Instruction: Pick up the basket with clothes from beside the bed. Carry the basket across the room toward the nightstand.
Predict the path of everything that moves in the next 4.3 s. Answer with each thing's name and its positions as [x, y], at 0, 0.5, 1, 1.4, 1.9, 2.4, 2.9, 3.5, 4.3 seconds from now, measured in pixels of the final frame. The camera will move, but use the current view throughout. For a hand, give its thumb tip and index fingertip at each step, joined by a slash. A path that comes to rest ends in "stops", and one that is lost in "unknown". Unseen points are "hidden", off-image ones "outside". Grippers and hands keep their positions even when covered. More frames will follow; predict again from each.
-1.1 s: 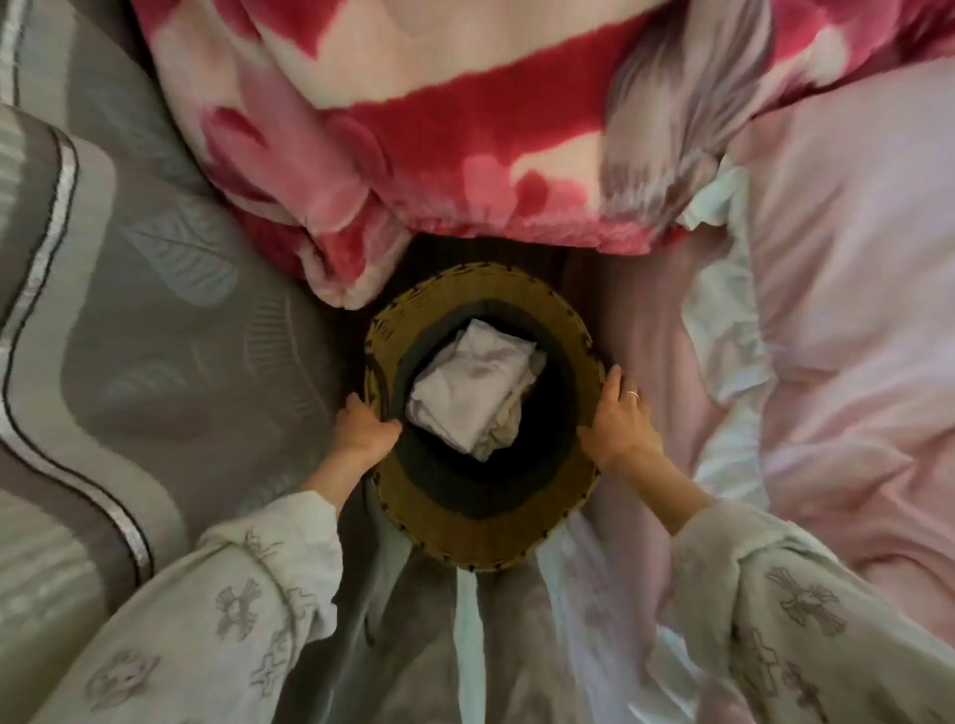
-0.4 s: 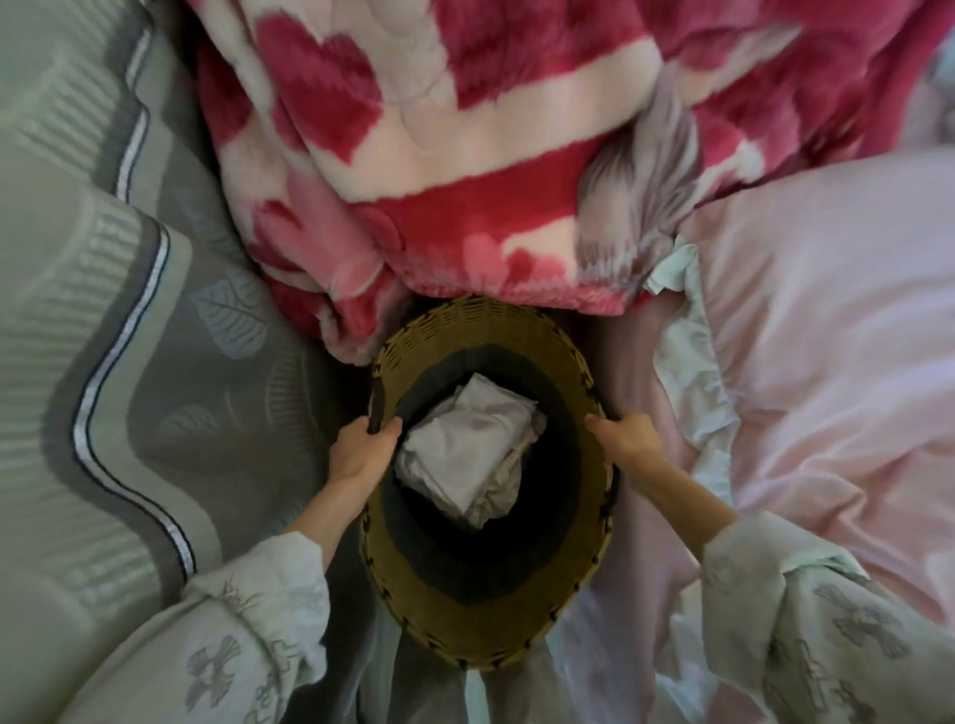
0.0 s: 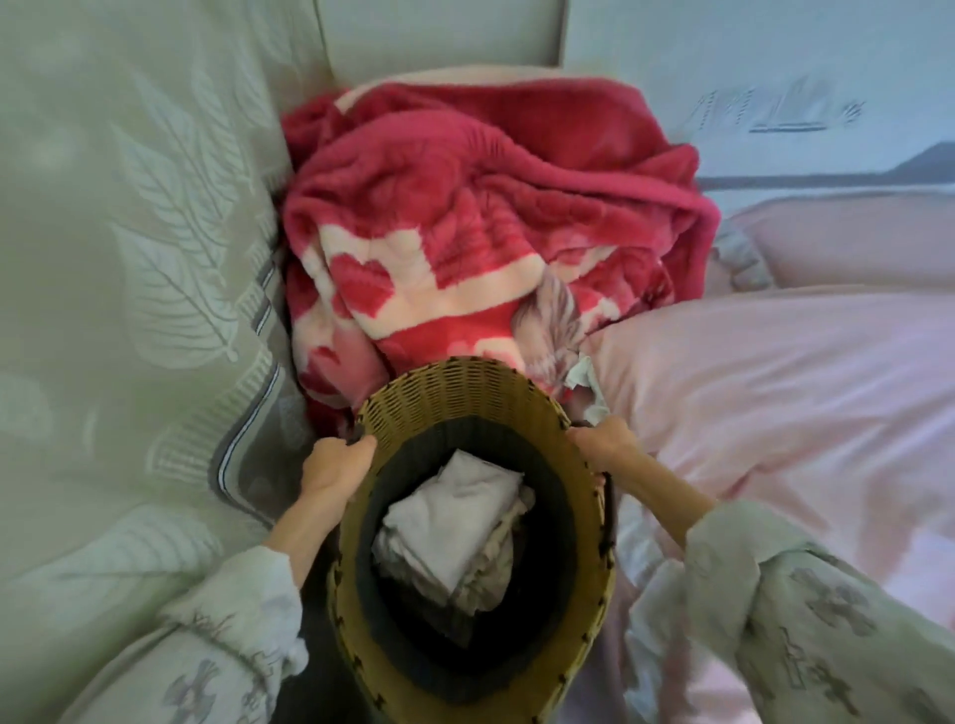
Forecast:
woven basket with clothes: [472, 549] [575, 611] hidden hidden hidden hidden hidden hidden hidden
left hand: [372, 439]/[367, 462] [486, 208]/[446, 224] unknown
right hand: [567, 435]/[577, 456] outside unknown

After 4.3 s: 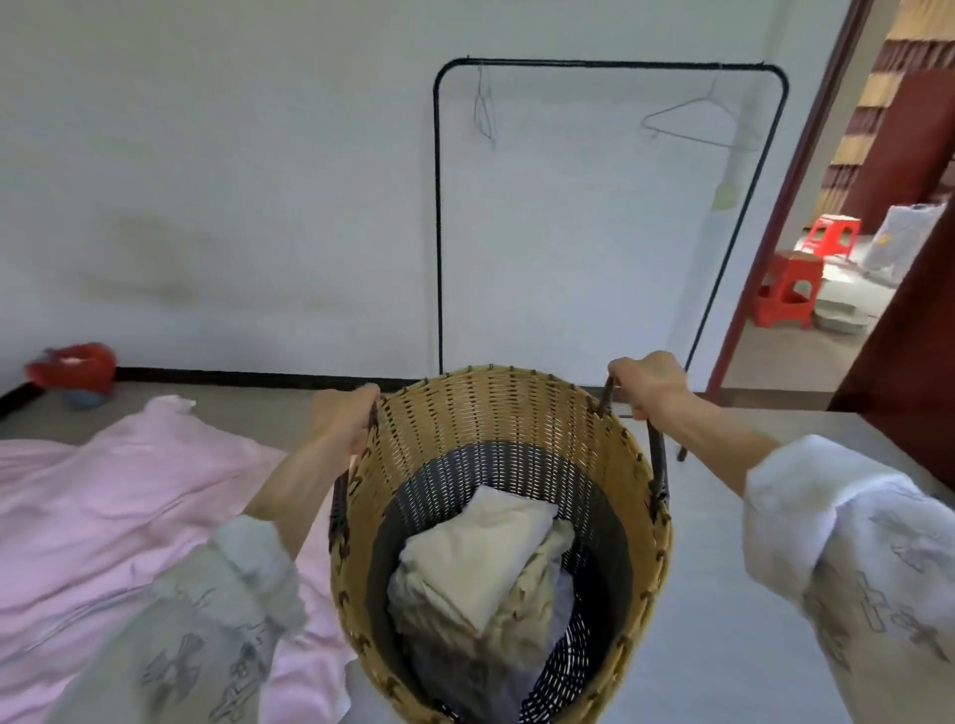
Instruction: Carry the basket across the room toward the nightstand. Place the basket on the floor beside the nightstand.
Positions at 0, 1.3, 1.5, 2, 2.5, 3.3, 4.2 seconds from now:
woven basket with clothes: [500, 557] [323, 274] [281, 273] [180, 261] [85, 267] [12, 310] [6, 351]
left hand: [375, 398]/[367, 405] [249, 259]/[255, 258] [206, 255]/[214, 253] [100, 247]/[106, 243] [2, 265]/[9, 260] outside outside
right hand: [619, 374]/[626, 384] [316, 224]/[321, 223] [274, 227]/[277, 226] [165, 222]/[170, 220] [63, 233]/[72, 232] [28, 295]/[27, 289] [27, 335]/[33, 336]

